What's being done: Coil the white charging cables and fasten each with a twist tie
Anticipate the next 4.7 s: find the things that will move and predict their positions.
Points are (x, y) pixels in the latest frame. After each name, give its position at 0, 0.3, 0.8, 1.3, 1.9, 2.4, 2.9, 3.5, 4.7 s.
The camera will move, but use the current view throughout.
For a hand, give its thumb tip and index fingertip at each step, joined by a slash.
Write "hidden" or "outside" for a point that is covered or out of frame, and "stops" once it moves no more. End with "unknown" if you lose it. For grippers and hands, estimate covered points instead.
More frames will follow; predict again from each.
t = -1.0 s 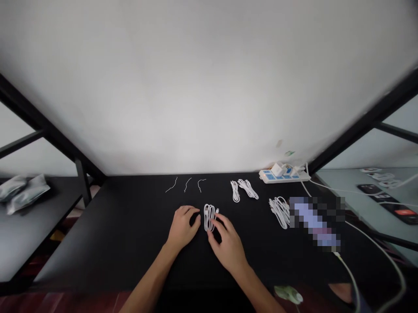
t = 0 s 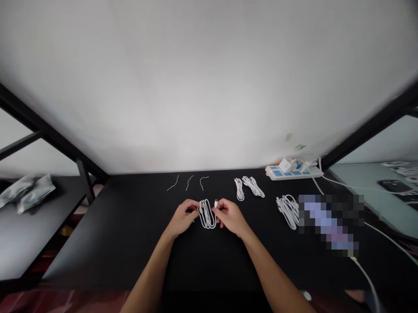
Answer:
left hand: (200, 211)/(202, 207) (202, 214)/(208, 204) (209, 212)/(205, 200) (207, 213)/(201, 204) (200, 213)/(198, 210) (201, 213)/(197, 209) (199, 209)/(195, 203) (202, 209)/(202, 207) (207, 212)/(207, 208)
right hand: (214, 208)/(217, 211) (211, 209)/(216, 209) (212, 207)/(216, 208) (210, 207)/(215, 210) (211, 205)/(216, 209) (212, 205)/(215, 208) (211, 205)/(214, 208) (209, 208)/(206, 205) (207, 209)/(205, 213)

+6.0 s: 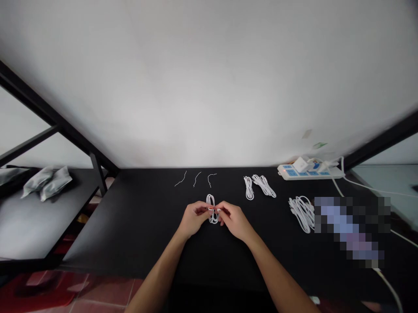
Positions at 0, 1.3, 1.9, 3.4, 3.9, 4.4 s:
white charging cable: (212, 210) (221, 206) (212, 209) (213, 213) stops
left hand: (215, 213)/(214, 209) (199, 202)/(202, 202) (143, 209)/(140, 202) (162, 210)/(161, 208) stops
right hand: (217, 209)/(214, 212) (233, 204)/(227, 196) (293, 214)/(293, 204) (276, 212)/(277, 211) (276, 212)/(274, 211) (275, 212)/(272, 211)

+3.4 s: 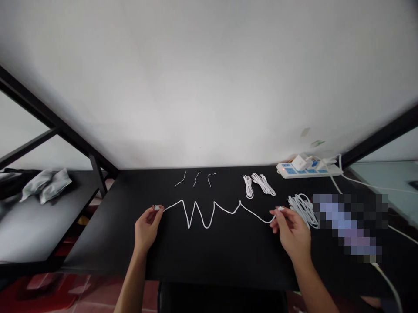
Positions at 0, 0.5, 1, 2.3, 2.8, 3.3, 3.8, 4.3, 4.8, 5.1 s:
white charging cable: (213, 212) (213, 212) (213, 212) (218, 211) (225, 212) (223, 209) (216, 207) (223, 215) stops
left hand: (163, 210)/(161, 208) (163, 210)/(161, 209) (164, 210)/(162, 209) (205, 213)/(202, 214) (223, 214)/(227, 210) (221, 214)/(226, 203) (223, 216)/(221, 202) (221, 220)/(228, 211) (218, 219)/(224, 209) (220, 222)/(228, 219)
right hand: (276, 210)/(276, 209) (275, 210)/(274, 209) (274, 210)/(272, 209) (226, 206)/(225, 210) (229, 208)/(225, 205) (227, 201)/(225, 201) (221, 200)/(217, 205) (218, 200)/(222, 195) (220, 201)/(220, 207) (219, 203)/(222, 213)

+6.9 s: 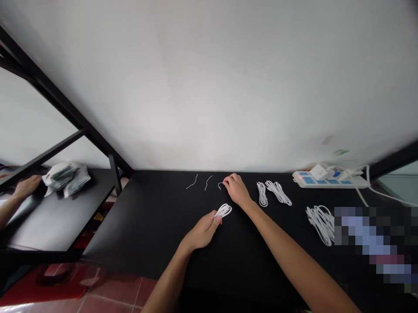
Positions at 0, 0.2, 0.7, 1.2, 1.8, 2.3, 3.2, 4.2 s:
white charging cable: (221, 212) (221, 211) (217, 206) (218, 208) (218, 207) (215, 204) (217, 208) (218, 209)
white twist tie: (219, 184) (217, 200) (219, 212) (216, 213) (216, 212) hidden hidden hidden
left hand: (220, 215)/(220, 225) (220, 214)/(222, 221) (217, 210)/(219, 204) (215, 213)/(222, 207) (215, 206)/(214, 218) (211, 204)/(214, 216) (217, 211)/(220, 214) (218, 214)/(220, 220)
right hand: (224, 181)/(223, 184) (225, 198)/(221, 199) (221, 209)/(224, 204) (218, 214)/(213, 206) (221, 214)/(214, 215) (219, 215)/(212, 213) (221, 212)/(219, 214) (223, 217)/(218, 219)

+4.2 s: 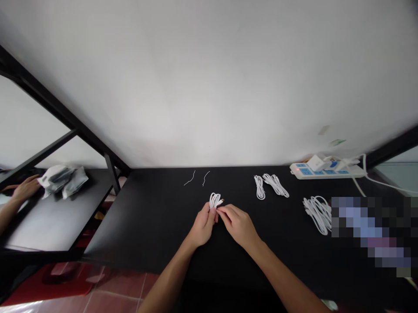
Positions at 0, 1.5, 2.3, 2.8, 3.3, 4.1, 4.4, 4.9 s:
white charging cable: (215, 203) (219, 211) (222, 219) (223, 220) (222, 216) (224, 209) (224, 208) (221, 202)
left hand: (215, 208)/(218, 214) (221, 214)/(225, 212) (225, 221)/(226, 217) (223, 219)/(223, 217) (226, 221)/(229, 214) (223, 216)/(230, 211) (221, 211)/(229, 205) (222, 204)/(225, 199)
right hand: (221, 211)/(216, 213) (226, 214)/(225, 219) (229, 222)/(230, 226) (225, 216)/(233, 224) (229, 219)/(230, 225) (223, 214)/(225, 225) (226, 214)/(225, 222) (224, 211)/(222, 216)

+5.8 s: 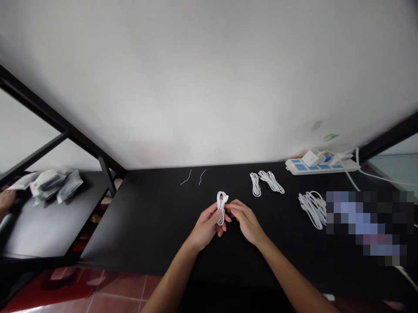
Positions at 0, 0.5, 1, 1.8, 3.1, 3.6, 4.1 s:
left hand: (222, 209)/(229, 207) (223, 215)/(221, 219) (204, 219)/(203, 202) (204, 224)/(206, 207) stops
right hand: (232, 207)/(221, 208) (224, 206)/(224, 212) (242, 220)/(239, 205) stops

